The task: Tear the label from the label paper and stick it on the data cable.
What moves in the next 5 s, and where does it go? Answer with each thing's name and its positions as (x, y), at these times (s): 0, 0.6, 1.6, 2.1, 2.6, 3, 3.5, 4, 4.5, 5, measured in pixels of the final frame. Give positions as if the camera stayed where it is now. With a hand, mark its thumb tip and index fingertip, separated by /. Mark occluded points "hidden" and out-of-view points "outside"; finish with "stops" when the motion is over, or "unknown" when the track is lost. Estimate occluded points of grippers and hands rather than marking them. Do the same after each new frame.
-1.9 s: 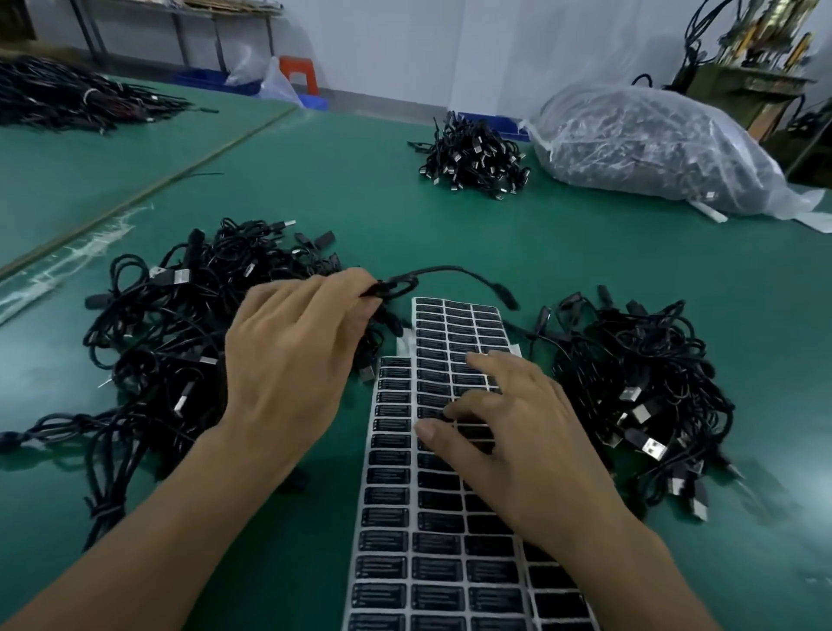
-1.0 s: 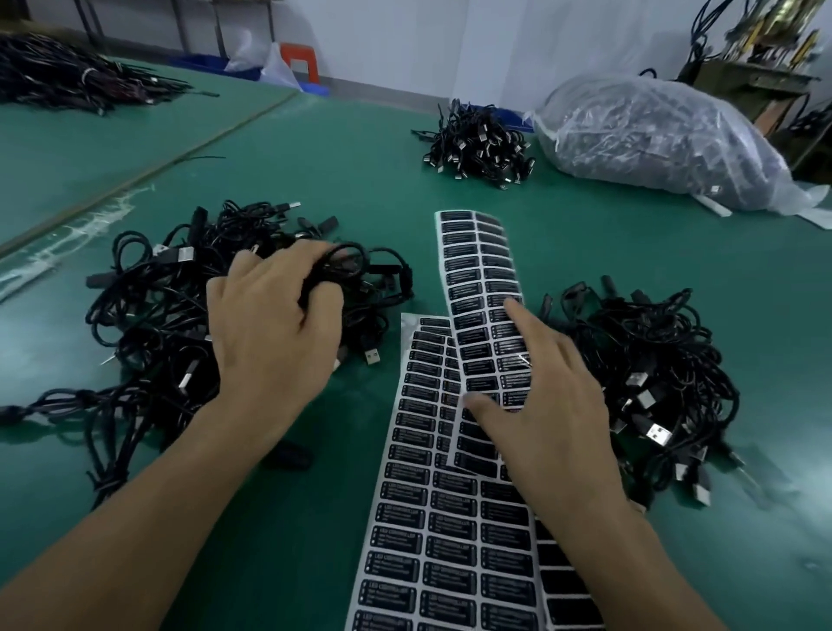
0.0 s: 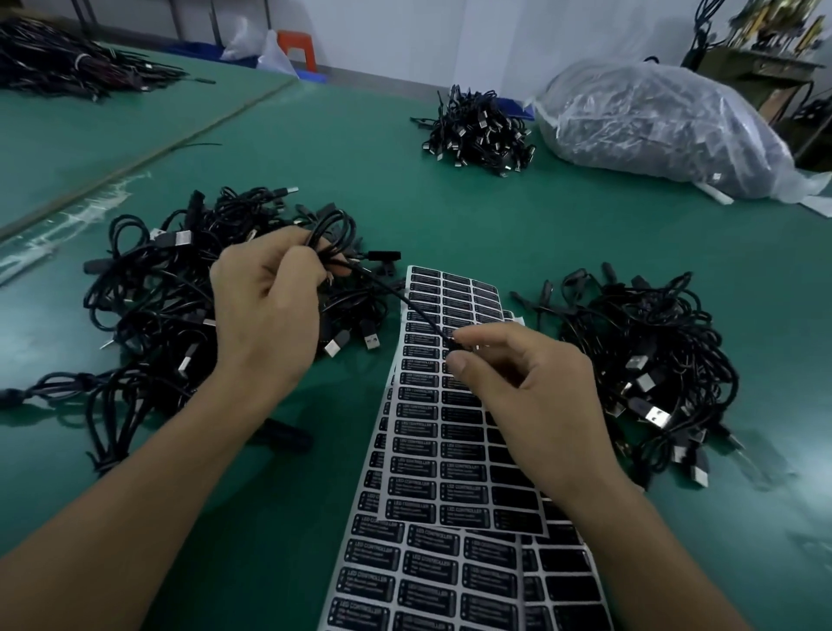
black coiled USB cable: (335, 247) (427, 354) (433, 341) (456, 360) (447, 353) (454, 350) (461, 365) (447, 347) (424, 329) (423, 328)
small black label sticker: hidden hidden hidden hidden hidden hidden (484, 421) (485, 412) (479, 396) (482, 392)
short sheet of black labels: (458, 388) (461, 397) (446, 359) (446, 351) (445, 345) (448, 336) (449, 336) (442, 333) (454, 337) (452, 340)
long sheet of black labels: (435, 481) (435, 481) (435, 481) (429, 445) (427, 437) (432, 439) (444, 440) stops
left hand: (306, 261)/(308, 302) (469, 323)/(466, 327) (445, 333)/(441, 331) (469, 361)/(455, 369) (468, 367)/(444, 358) (498, 387)/(448, 377) (500, 414)/(445, 396) (467, 389)/(430, 378) (459, 372)/(416, 356) (457, 369)/(413, 361)
right hand: (451, 358)/(448, 337) (452, 370)/(448, 363) (488, 375)/(504, 334) (539, 340)/(522, 335) (499, 434)/(498, 415) (492, 404)/(496, 431) (489, 389)/(490, 426) (493, 395)/(488, 427) (483, 400)/(525, 401) (462, 396)/(488, 378)

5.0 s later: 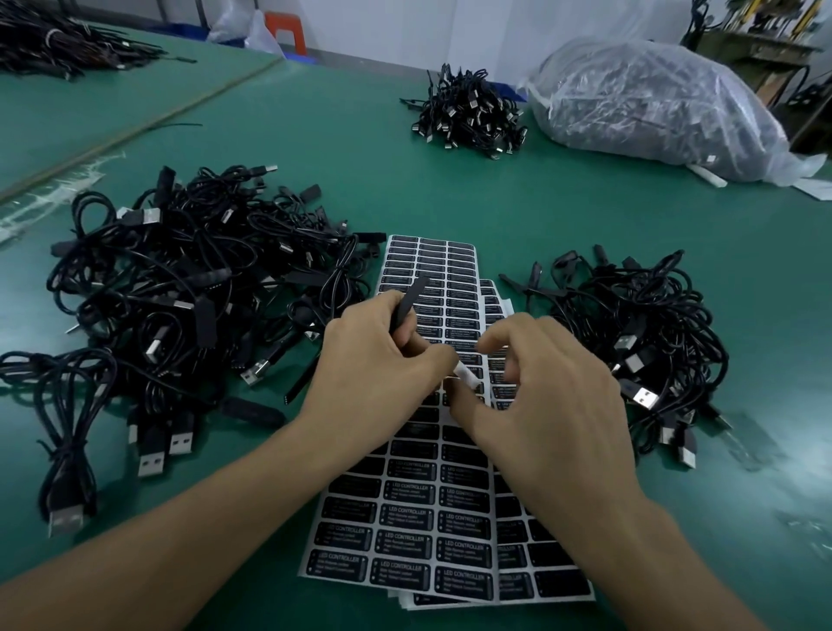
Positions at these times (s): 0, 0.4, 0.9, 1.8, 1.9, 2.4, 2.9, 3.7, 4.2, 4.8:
black coiled USB cable: (404, 310) (409, 312) (412, 306) (472, 333) (475, 341) (467, 323) (476, 334) stops
small black label sticker: (465, 375) (469, 368) (478, 332) (518, 284) (525, 284) (510, 306) (488, 322) (486, 325) stops
left hand: (439, 352)/(393, 343) (457, 338)/(400, 344) (463, 352)/(408, 342) (476, 336)/(475, 371) (483, 345)/(477, 383) (468, 337)/(468, 358) (475, 356)/(490, 345) (477, 362)/(485, 349) stops
right hand: (445, 380)/(472, 361) (450, 370)/(462, 388) (475, 341)/(472, 355) (500, 325)/(507, 302) (499, 324)/(513, 303) (505, 314)/(499, 325) (489, 331)/(477, 345) (489, 332)/(482, 348) stops

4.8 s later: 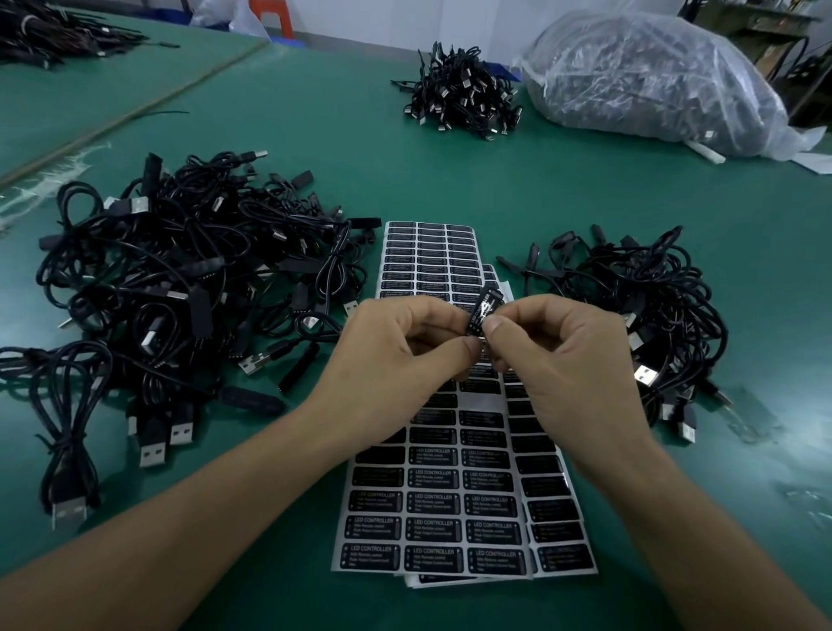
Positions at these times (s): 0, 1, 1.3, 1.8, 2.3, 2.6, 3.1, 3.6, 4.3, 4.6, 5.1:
black coiled USB cable: (478, 321) (487, 320) (487, 321) (493, 324) (491, 326) (491, 326) (485, 334) (458, 303) (522, 275) (642, 270) (656, 252)
black coiled USB cable: hidden hidden hidden hidden hidden hidden hidden hidden hidden (327, 260) (342, 226)
small black label sticker: (485, 311) (488, 309) (489, 309) (489, 310) (488, 314) (488, 314) (483, 321) (469, 297) hidden hidden hidden
left hand: (478, 345)/(479, 334) (470, 337)/(484, 337) (471, 339)/(484, 338) (477, 337)/(487, 337) (464, 338)/(479, 339) (465, 339)/(477, 339) (491, 343)/(481, 354) (469, 294)/(464, 292) (278, 174)/(331, 199) (348, 252)/(330, 254) (334, 238)/(330, 231)
right hand: (486, 320)/(481, 330) (488, 317)/(485, 334) (487, 319)/(487, 336) (488, 318)/(488, 338) (483, 323)/(489, 344) (488, 323)/(494, 339) (480, 305)/(481, 315) (464, 341)/(465, 275) (526, 268)/(510, 261) (642, 224)/(622, 250) (617, 210)/(627, 191)

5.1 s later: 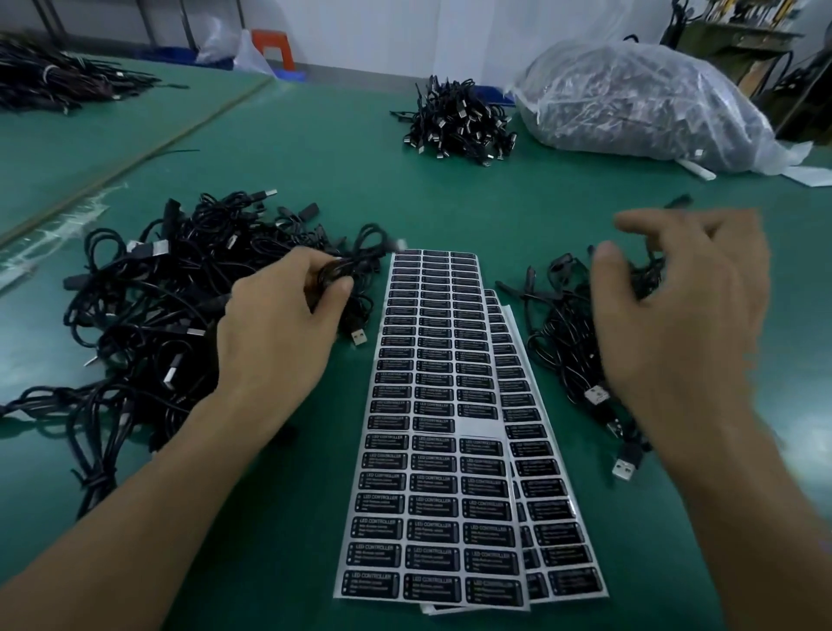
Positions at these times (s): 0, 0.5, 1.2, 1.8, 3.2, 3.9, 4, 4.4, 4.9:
black coiled USB cable: (351, 260) (369, 267) (381, 348) (422, 337) (442, 355) (440, 365) (440, 366) (438, 367) (416, 342)
short sheet of black labels: (435, 336) (435, 336) (435, 336) (435, 336) (445, 312) (452, 305) (455, 306) (452, 304) (471, 318)
long sheet of black labels: (434, 435) (434, 435) (434, 435) (434, 435) (434, 435) (404, 431) (404, 432) (404, 430) (402, 425)
left hand: (344, 272)/(339, 265) (390, 270)/(396, 279) (365, 256)/(319, 233) (447, 337)/(432, 352) (480, 385)/(469, 370) (482, 389)/(465, 385) (479, 390)/(463, 387) (476, 377)/(460, 391) (435, 351)/(438, 371)
right hand: (609, 242)/(617, 223) (399, 387)/(405, 362) (454, 357)/(445, 341) (448, 366)/(488, 302) (490, 354)/(485, 330) (474, 377)/(475, 334) (474, 380)/(477, 340) (466, 375)/(480, 352) (483, 384)/(490, 362)

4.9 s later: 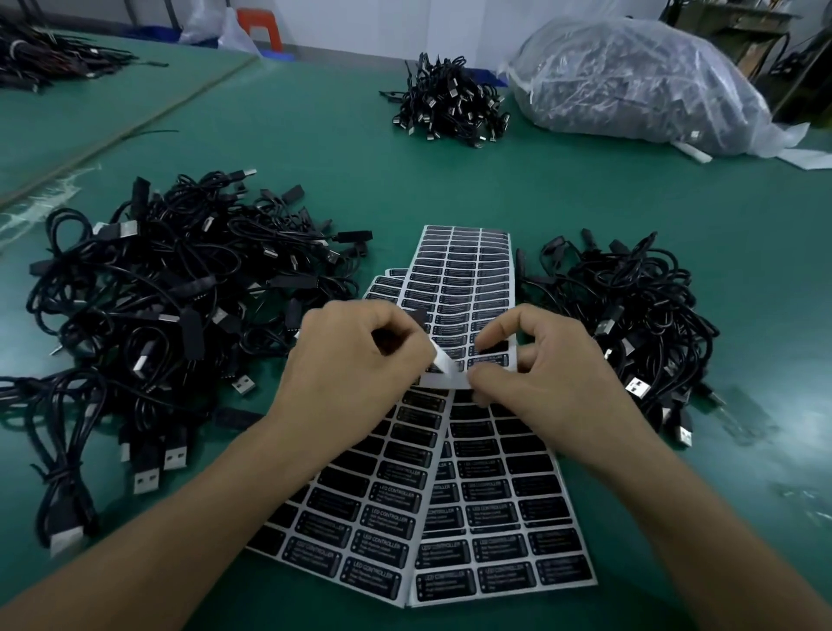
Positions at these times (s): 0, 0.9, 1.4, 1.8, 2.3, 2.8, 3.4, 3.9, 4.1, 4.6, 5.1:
black coiled USB cable: (400, 328) (403, 322) (403, 320) (436, 303) (459, 316) (452, 305) (456, 313) stops
small black label sticker: (442, 360) (442, 331) (454, 329) (498, 284) (482, 291) (466, 307) stops
left hand: (420, 337)/(423, 357) (433, 321)/(441, 341) (432, 304)/(443, 331) (426, 319)/(438, 307) (459, 330)/(467, 341) (442, 326)/(460, 351) (457, 341)/(463, 341) (461, 341)/(466, 342) (461, 342)/(466, 342) (460, 344)/(468, 344) (463, 339)/(475, 344)
right hand: (471, 371)/(477, 347) (439, 347)/(451, 348) (452, 335)/(453, 341) (502, 292)/(499, 293) (493, 300)/(479, 301) (472, 312)/(462, 316) (472, 311)/(466, 313) (473, 312)/(465, 321) (471, 312)/(462, 320) (468, 311)/(463, 317) (464, 309)/(464, 313)

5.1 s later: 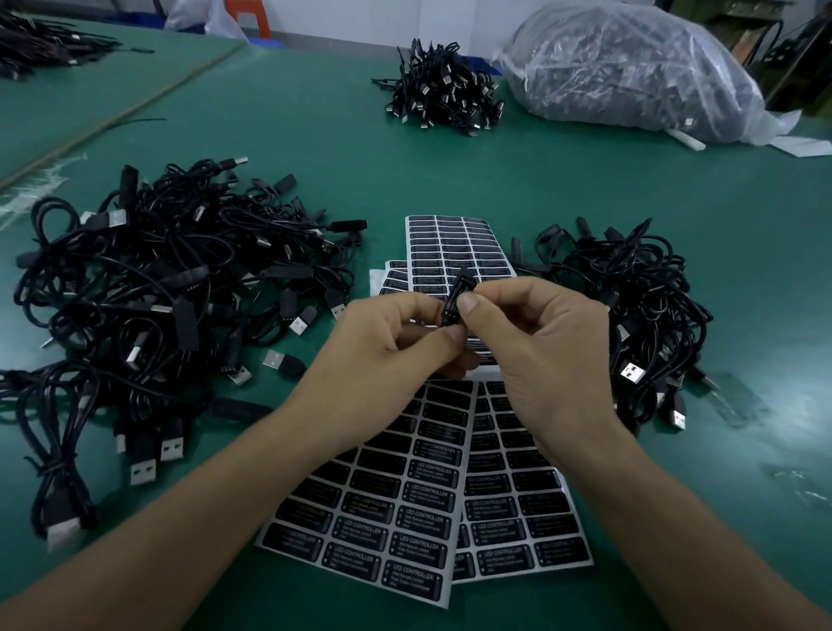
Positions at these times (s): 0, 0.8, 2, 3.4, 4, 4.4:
black coiled USB cable: (454, 304) (453, 302) (458, 299) (388, 315) (654, 255) (619, 287)
small black label sticker: (459, 298) (458, 296) (467, 291) (306, 214) hidden hidden
left hand: (460, 326)/(472, 331) (448, 319)/(449, 340) (451, 321)/(456, 343) (285, 170)/(376, 189) (331, 274)/(318, 275) (361, 296)/(319, 290)
right hand: (460, 296)/(461, 300) (455, 305)/(463, 315) (447, 302)/(463, 285) (389, 341)/(398, 334) (651, 227)/(686, 182) (577, 256)/(586, 235)

